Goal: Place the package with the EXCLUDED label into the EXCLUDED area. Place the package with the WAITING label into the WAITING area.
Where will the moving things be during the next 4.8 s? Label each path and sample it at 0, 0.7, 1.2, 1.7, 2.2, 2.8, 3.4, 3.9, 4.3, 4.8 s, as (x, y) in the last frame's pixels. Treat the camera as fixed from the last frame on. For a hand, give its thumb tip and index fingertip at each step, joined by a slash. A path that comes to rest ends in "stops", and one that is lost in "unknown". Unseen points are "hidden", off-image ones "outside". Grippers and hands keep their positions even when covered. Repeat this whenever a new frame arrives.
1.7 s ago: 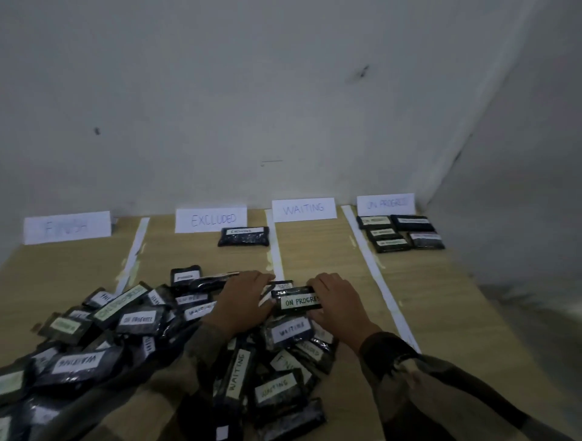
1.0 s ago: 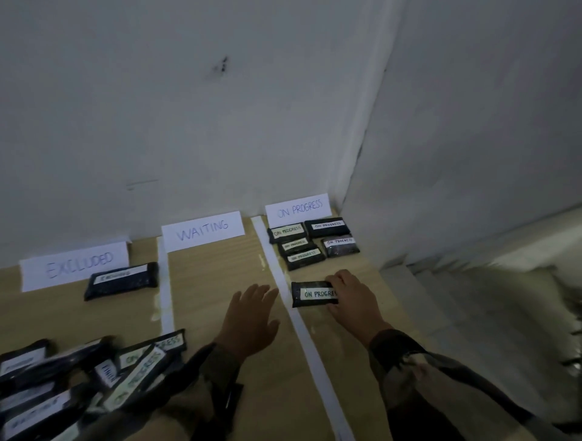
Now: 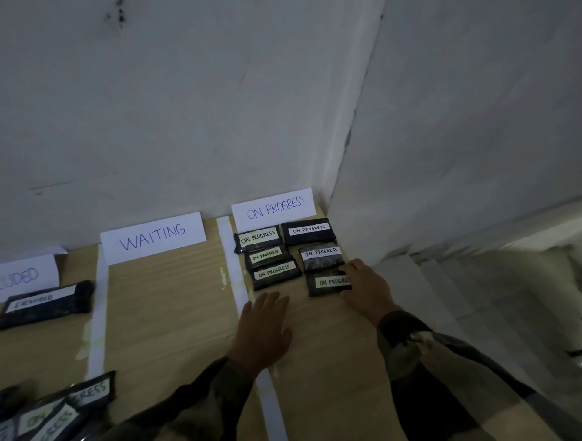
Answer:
small black package with white WAITING label: outside outside outside outside outside (142, 354) (189, 264) (196, 254) (193, 252) (199, 250)
left hand: (291, 324)/(288, 289) (239, 347)/(234, 310) outside/(58, 419) outside outside (60, 434)/(65, 371) (131, 337)/(131, 305) (136, 325)/(136, 295) (131, 333)/(132, 303) (80, 387)/(85, 346)
right hand: (340, 289)/(340, 265) (288, 322)/(283, 303) (132, 439)/(132, 414) outside outside (140, 380)/(142, 334) (190, 274)/(191, 245) (200, 260)/(198, 234) (200, 263)/(195, 234) (148, 352)/(143, 330)

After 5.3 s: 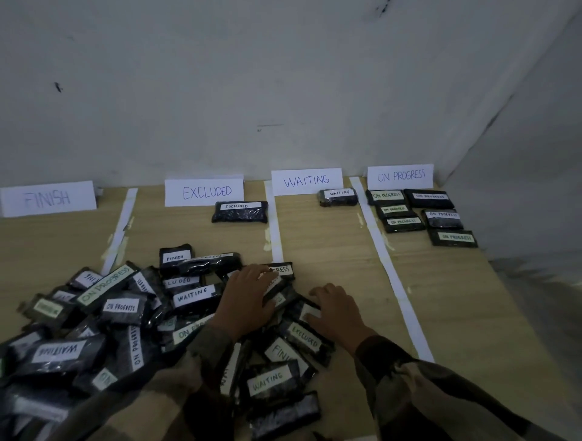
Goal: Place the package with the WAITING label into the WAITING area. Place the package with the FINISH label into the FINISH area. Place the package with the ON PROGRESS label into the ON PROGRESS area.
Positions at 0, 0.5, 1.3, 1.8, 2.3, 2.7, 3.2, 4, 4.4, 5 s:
black package with pale yellow FINISH label: (306, 312) (314, 314) (286, 288) (242, 266) (114, 248) (69, 234) (69, 222) (78, 220) stops
left hand: (276, 299)/(274, 278) (277, 323)/(280, 294) (268, 282)/(267, 279) (196, 283)/(189, 258) (47, 300)/(53, 282) (21, 287)/(19, 262) (22, 266)/(23, 243) (47, 264)/(48, 240) (102, 272)/(108, 247) (104, 306)/(120, 280)
right hand: (305, 311)/(311, 290) (324, 322)/(320, 303) (295, 307)/(289, 270) (253, 282)/(245, 244) (125, 262)/(117, 227) (76, 245)/(74, 215) (78, 231)/(78, 214) (106, 227)/(107, 215) (161, 254)/(160, 246) (122, 308)/(148, 291)

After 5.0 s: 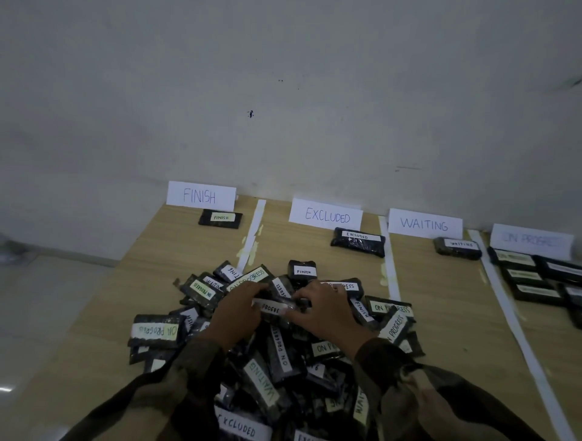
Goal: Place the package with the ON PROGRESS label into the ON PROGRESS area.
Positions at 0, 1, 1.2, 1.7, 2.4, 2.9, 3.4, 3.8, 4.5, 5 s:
wide glossy black package with white ON PROGRESS label: (276, 308) (313, 296) (344, 302) (458, 325) (542, 316) (540, 314) (543, 313) (550, 313) stops
left hand: (256, 301)/(268, 282) (300, 285)/(303, 277) (320, 285)/(326, 269) (412, 316)/(407, 304) (510, 329)/(510, 303) (508, 321)/(506, 295) (503, 320)/(504, 294) (490, 323)/(490, 294) (370, 324)/(364, 296) (309, 322)/(307, 297)
right hand: (280, 309)/(291, 298) (315, 312)/(319, 275) (347, 322)/(354, 285) (469, 346)/(475, 313) (558, 329)/(557, 300) (558, 324)/(555, 296) (561, 324)/(557, 295) (527, 326)/(520, 301) (392, 325)/(386, 303) (343, 306)/(341, 283)

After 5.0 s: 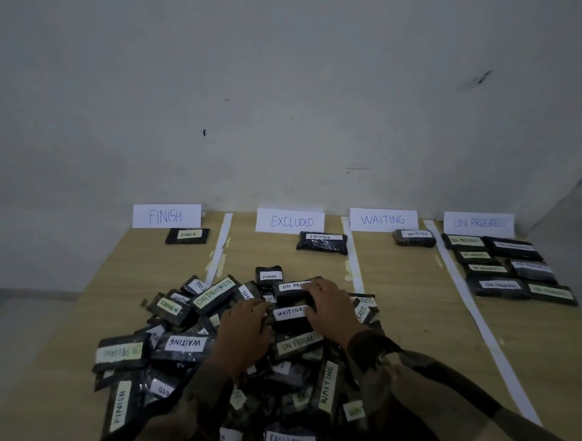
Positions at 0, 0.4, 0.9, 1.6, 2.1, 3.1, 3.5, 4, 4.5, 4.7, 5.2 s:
long black package with white ON PROGRESS label: (298, 287) (298, 290) (303, 295) (413, 312) (529, 330) (552, 312) (569, 309) stops
black package with large pale ON PROGRESS label: (361, 312) (361, 312) (361, 312) (361, 312) (361, 312) (361, 312) (361, 312) (361, 312) (361, 312) (361, 312) (352, 322)
left hand: (271, 322)/(270, 299) (272, 305)/(273, 285) (285, 301)/(287, 277) (387, 317)/(380, 287) (486, 347)/(479, 312) (521, 333)/(515, 302) (497, 331)/(493, 300) (387, 326)/(375, 301) (342, 334)/(333, 316) (347, 336)/(336, 317) (370, 330)/(355, 317)
right hand: (306, 303)/(303, 282) (314, 298)/(302, 273) (310, 302)/(307, 281) (437, 331)/(428, 309) (566, 351)/(554, 328) outside/(576, 301) (562, 330)/(555, 307) (429, 328)/(420, 313) (367, 334)/(345, 305) (368, 337)/(350, 311) (360, 323)/(365, 320)

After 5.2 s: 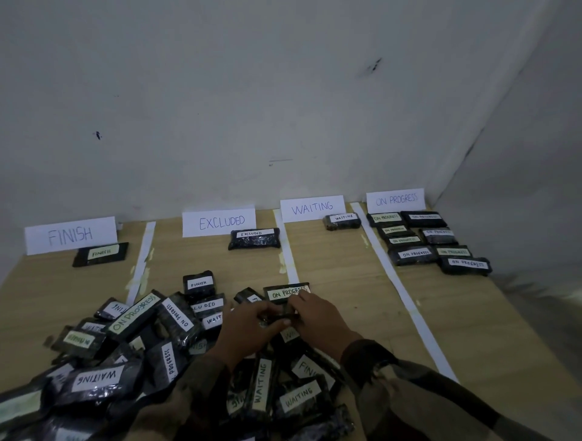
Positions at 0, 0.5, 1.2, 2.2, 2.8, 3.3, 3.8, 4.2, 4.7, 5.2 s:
black package with large pale ON PROGRESS label: (282, 315) (295, 302) (399, 291) (418, 278) (420, 275) stops
left hand: (293, 321)/(283, 310) (276, 296)/(273, 298) (365, 313)/(352, 293) (382, 298)/(372, 275) (394, 293)/(386, 267) (379, 295)/(362, 273) (291, 324)/(283, 299) (268, 343)/(268, 317) (265, 329)/(268, 309) (274, 307)/(268, 285)
right hand: (289, 315)/(295, 311) (304, 318)/(305, 284) (418, 312)/(412, 285) (436, 294)/(426, 278) (434, 303)/(425, 282) (412, 289)/(402, 287) (322, 328)/(317, 322) (306, 344)/(310, 322) (297, 301)/(294, 279) (300, 301)/(293, 290)

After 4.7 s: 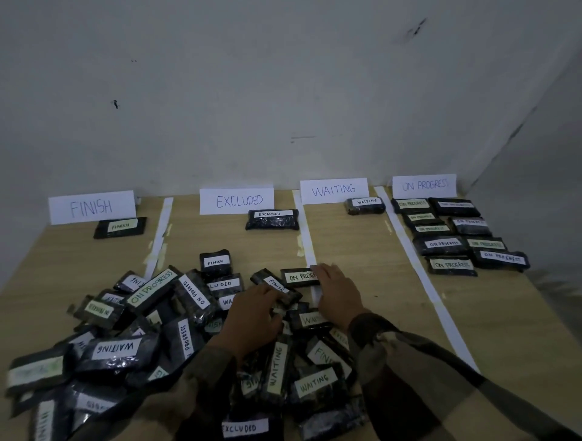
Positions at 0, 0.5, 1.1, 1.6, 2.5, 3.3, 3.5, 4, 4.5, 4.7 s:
thin black package with pale yellow ON PROGRESS label: (303, 276) (303, 285) (313, 301) (417, 320) (510, 287) (507, 281) (508, 280) stops
left hand: (282, 312)/(285, 293) (292, 291)/(286, 267) (295, 290)/(300, 287) (386, 320)/(373, 292) (480, 315)/(472, 293) (482, 319)/(473, 299) (480, 315)/(472, 292) (432, 309)/(422, 287) (334, 344)/(324, 317) (324, 344)/(315, 314)
right hand: (316, 286)/(313, 263) (319, 286)/(312, 275) (321, 314)/(320, 280) (426, 340)/(429, 309) (524, 294)/(519, 268) (520, 306)/(513, 291) (520, 306)/(513, 291) (466, 292)/(454, 290) (363, 342)/(351, 319) (344, 341)/(336, 311)

